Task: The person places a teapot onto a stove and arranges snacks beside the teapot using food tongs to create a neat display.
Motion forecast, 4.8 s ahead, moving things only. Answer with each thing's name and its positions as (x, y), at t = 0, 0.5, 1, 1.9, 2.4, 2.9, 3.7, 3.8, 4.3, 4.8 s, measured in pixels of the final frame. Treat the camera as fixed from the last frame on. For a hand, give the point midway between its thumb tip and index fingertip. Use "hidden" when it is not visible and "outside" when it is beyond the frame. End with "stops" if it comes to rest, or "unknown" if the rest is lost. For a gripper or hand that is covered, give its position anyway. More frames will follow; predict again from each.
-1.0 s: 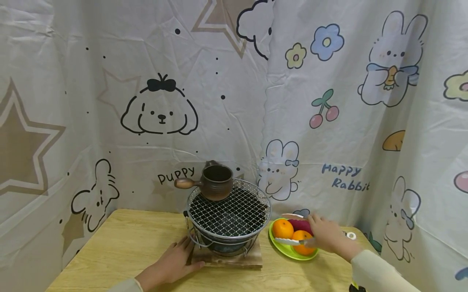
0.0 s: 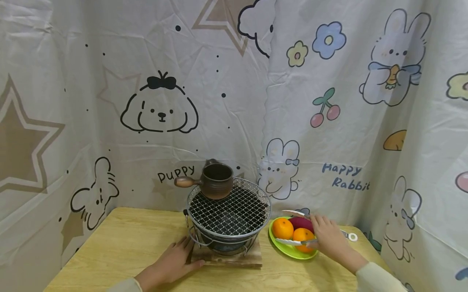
metal tongs with white tips: (314, 232) (314, 231) (313, 230) (315, 225) (319, 215) (324, 199) (321, 181) (320, 181) (315, 181) (303, 180)
orange: (283, 229) (283, 229) (283, 229) (284, 223) (286, 213) (290, 195) (283, 177) (282, 177) (277, 177) (265, 179)
right hand: (306, 230) (305, 228) (304, 228) (305, 223) (309, 214) (314, 198) (309, 182) (308, 182) (304, 181) (292, 180)

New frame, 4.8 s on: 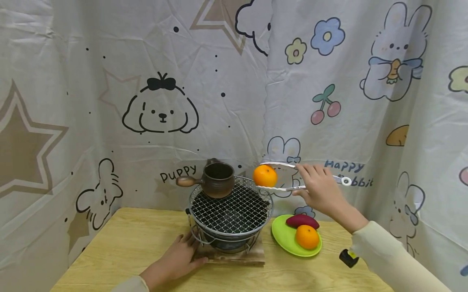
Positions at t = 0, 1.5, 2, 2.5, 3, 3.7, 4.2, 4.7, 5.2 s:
metal tongs with white tips: (303, 178) (289, 187) (286, 186) (284, 186) (284, 186) (283, 185) (285, 185) (293, 179) (306, 179)
orange: (265, 177) (253, 190) (251, 189) stops
right hand: (293, 178) (279, 186) (277, 186) (276, 186) (275, 186) (275, 185) (276, 184) (285, 180) (298, 179)

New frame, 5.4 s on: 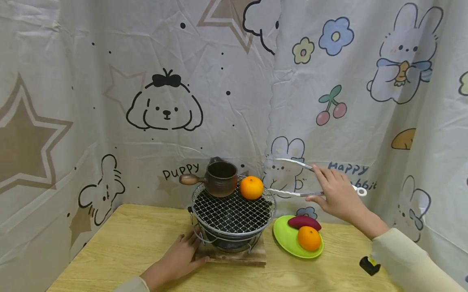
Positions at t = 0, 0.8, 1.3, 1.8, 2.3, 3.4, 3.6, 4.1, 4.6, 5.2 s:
metal tongs with white tips: (316, 182) (332, 203) (335, 215) (335, 221) (334, 223) (336, 225) (336, 224) (333, 224) stops
right hand: (307, 182) (320, 203) (322, 216) (323, 222) (324, 225) (326, 229) (326, 229) (323, 228) stops

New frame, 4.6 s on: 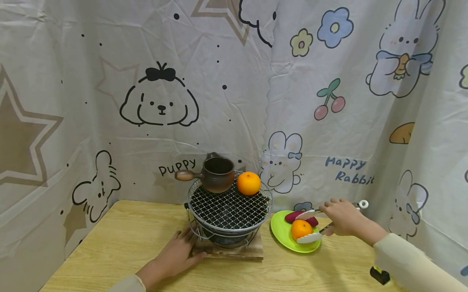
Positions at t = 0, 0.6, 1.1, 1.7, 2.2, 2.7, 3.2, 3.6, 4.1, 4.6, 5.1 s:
metal tongs with white tips: (329, 218) (328, 217) (328, 215) (328, 209) (329, 202) (329, 195) (328, 184) (325, 176) (321, 174) (306, 179) (294, 186)
orange: (302, 230) (301, 228) (300, 226) (297, 219) (295, 210) (293, 201) (289, 184) (283, 173) (277, 165) (260, 173) (248, 186)
right hand: (319, 222) (319, 220) (318, 218) (317, 212) (316, 204) (316, 197) (315, 184) (314, 177) (310, 174) (299, 180) (286, 188)

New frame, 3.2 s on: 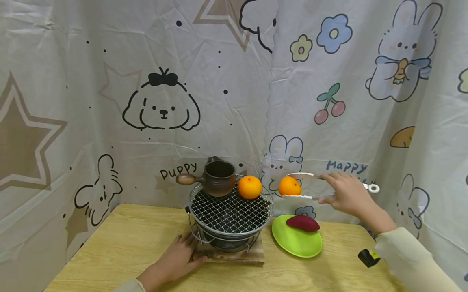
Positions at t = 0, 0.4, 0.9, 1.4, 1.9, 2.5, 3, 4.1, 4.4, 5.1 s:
metal tongs with white tips: (329, 187) (326, 180) (322, 177) (307, 182) (295, 190) (287, 195) (284, 195) stops
orange: (290, 187) (284, 177) (278, 168) (261, 176) (249, 189) (241, 197) stops
right hand: (316, 187) (315, 181) (311, 177) (299, 184) (287, 192) (277, 196) (274, 196) stops

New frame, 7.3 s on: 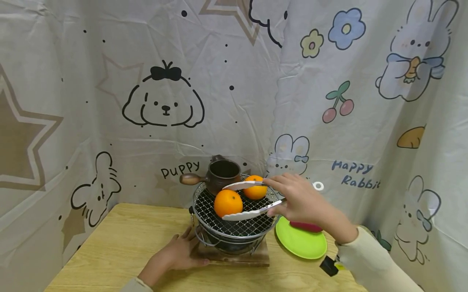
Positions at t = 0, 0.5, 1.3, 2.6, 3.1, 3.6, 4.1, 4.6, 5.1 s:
metal tongs with white tips: (274, 195) (268, 196) (268, 198) (270, 197) (276, 192) (292, 182) (309, 179) (330, 176) (339, 186)
right hand: (263, 196) (258, 196) (258, 199) (262, 198) (269, 192) (288, 182) (303, 179) (321, 175) (327, 186)

